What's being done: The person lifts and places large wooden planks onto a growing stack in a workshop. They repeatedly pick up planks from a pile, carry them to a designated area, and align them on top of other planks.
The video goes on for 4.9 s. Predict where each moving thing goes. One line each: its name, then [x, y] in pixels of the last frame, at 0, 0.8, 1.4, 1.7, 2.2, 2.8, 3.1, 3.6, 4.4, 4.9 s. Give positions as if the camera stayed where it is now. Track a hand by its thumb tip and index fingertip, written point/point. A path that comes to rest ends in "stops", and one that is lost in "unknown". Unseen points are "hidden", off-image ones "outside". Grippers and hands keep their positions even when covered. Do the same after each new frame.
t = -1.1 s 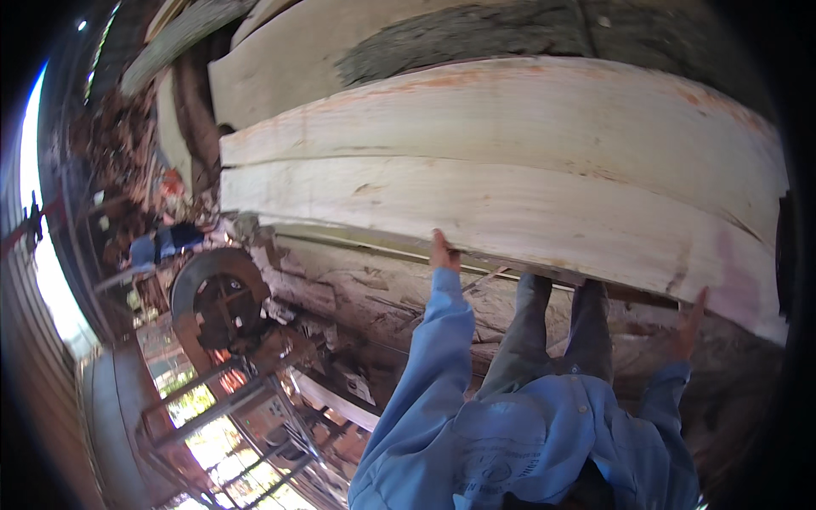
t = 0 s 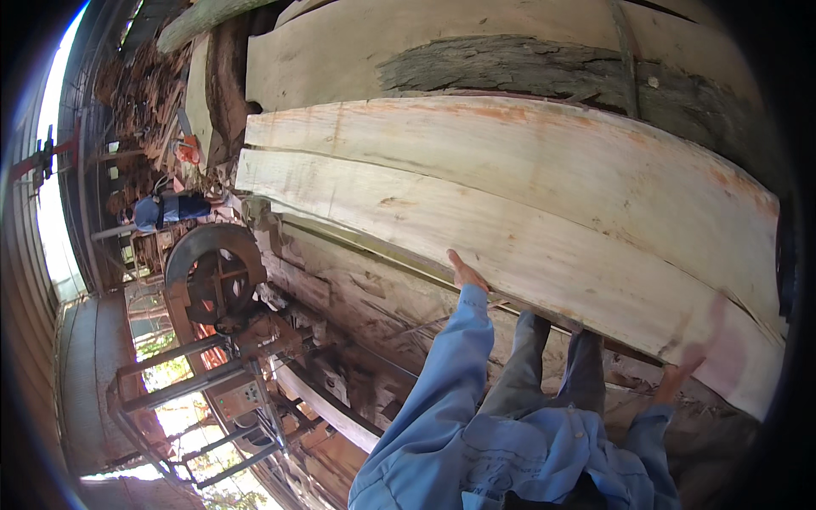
wide pale wooden plank with split ends: [504, 204] [533, 177] [527, 193] [612, 225] [614, 188] [658, 194] [666, 181] [766, 217] stops
left hand: [448, 250]/[468, 262] [467, 247]/[475, 241] [465, 253]/[472, 246] [455, 247]/[470, 242] [440, 224]/[452, 231] [638, 342]/[660, 321] [640, 322]/[662, 298] [622, 394]/[630, 380] [668, 417]/[669, 409] [610, 460]/[605, 460]
right hand: [704, 357]/[696, 348] [699, 342]/[692, 328] [698, 336]/[690, 319] [664, 373]/[656, 361] [603, 427]/[585, 417] [564, 435]/[552, 424] [592, 435]/[580, 427] [620, 453]/[614, 444] [708, 470]/[711, 466] unknown

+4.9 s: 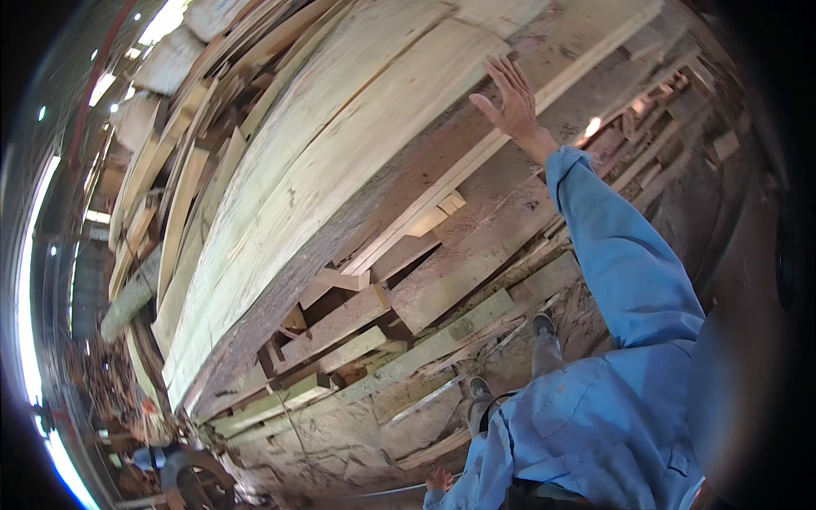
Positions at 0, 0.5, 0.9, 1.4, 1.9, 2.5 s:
left hand: [444, 457]/[449, 460] [470, 450]/[476, 451] [494, 446]/[497, 447] [503, 454]/[509, 453] [514, 455]/[526, 447] [512, 489]/[520, 486]
right hand: [475, 97]/[487, 65] [464, 71]/[452, 54] [462, 54]/[458, 37] [491, 103]/[490, 87] [447, 368]/[453, 364] [412, 464]/[417, 457]

